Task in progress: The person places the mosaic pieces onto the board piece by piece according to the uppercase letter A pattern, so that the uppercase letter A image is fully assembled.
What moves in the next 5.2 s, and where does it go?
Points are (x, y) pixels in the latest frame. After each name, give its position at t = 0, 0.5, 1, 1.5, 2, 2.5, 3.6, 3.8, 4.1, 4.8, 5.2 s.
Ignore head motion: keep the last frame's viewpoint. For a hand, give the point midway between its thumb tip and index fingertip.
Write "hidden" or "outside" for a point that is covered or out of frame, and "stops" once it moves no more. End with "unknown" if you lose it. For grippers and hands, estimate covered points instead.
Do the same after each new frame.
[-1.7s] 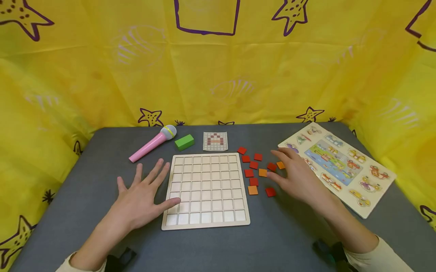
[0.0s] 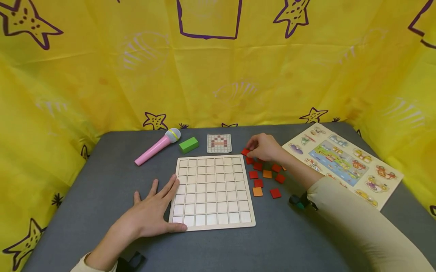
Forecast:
red square mosaic tile: (245, 152) (244, 152) (245, 151) (245, 151) (243, 149) (231, 151) (211, 159) stops
right hand: (245, 153) (243, 153) (243, 153) (244, 153) (242, 150) (230, 153) (210, 162) stops

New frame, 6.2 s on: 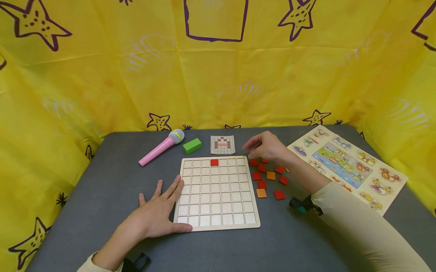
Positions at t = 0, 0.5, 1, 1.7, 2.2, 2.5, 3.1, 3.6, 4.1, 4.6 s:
red square mosaic tile: (265, 161) (265, 161) (265, 160) (264, 159) (263, 157) (261, 157) (254, 157) (244, 160) (235, 164) (228, 168)
right hand: (245, 154) (262, 157) (264, 160) (263, 161) (263, 159) (260, 159) (252, 158) (243, 162) (234, 166) (225, 170)

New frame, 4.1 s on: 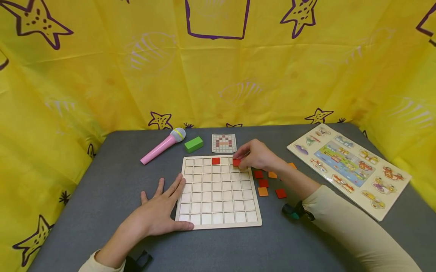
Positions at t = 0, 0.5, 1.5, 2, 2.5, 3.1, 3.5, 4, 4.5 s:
red square mosaic tile: (236, 162) (229, 166) (225, 168) stops
right hand: (235, 165) (227, 169) (222, 170) (223, 171) (227, 164) (241, 160) (250, 160) (254, 162) (254, 163)

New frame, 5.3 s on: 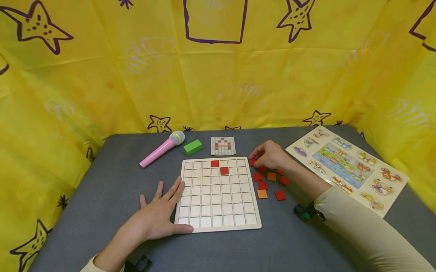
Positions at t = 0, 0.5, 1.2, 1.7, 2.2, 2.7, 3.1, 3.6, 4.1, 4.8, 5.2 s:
red square mosaic tile: (253, 162) (250, 161) (236, 164) (222, 168) (213, 169) (207, 171) stops
right hand: (251, 164) (247, 163) (234, 166) (218, 172) (210, 173) (205, 173) (204, 174) (203, 174) (203, 174) (212, 170) (226, 166)

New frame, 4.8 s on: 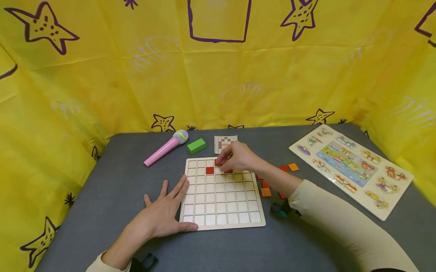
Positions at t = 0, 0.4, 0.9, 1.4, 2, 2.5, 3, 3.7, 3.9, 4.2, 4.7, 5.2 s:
red square mosaic tile: (266, 167) (266, 167) (266, 167) (266, 167) (266, 167) (266, 167) (266, 167) (266, 167) (265, 166) (261, 167) (245, 170) (239, 172)
right hand: (216, 168) (230, 164) (246, 162) (257, 160) (262, 163) (264, 166) (264, 169) (265, 169) (263, 168) (260, 169) (244, 172) (238, 174)

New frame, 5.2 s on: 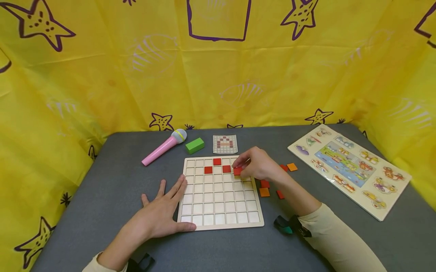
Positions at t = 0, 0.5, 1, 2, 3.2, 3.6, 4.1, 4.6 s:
right hand: (237, 174) (237, 177) (236, 178) (235, 179) (252, 170) (255, 173) (259, 175) (259, 175)

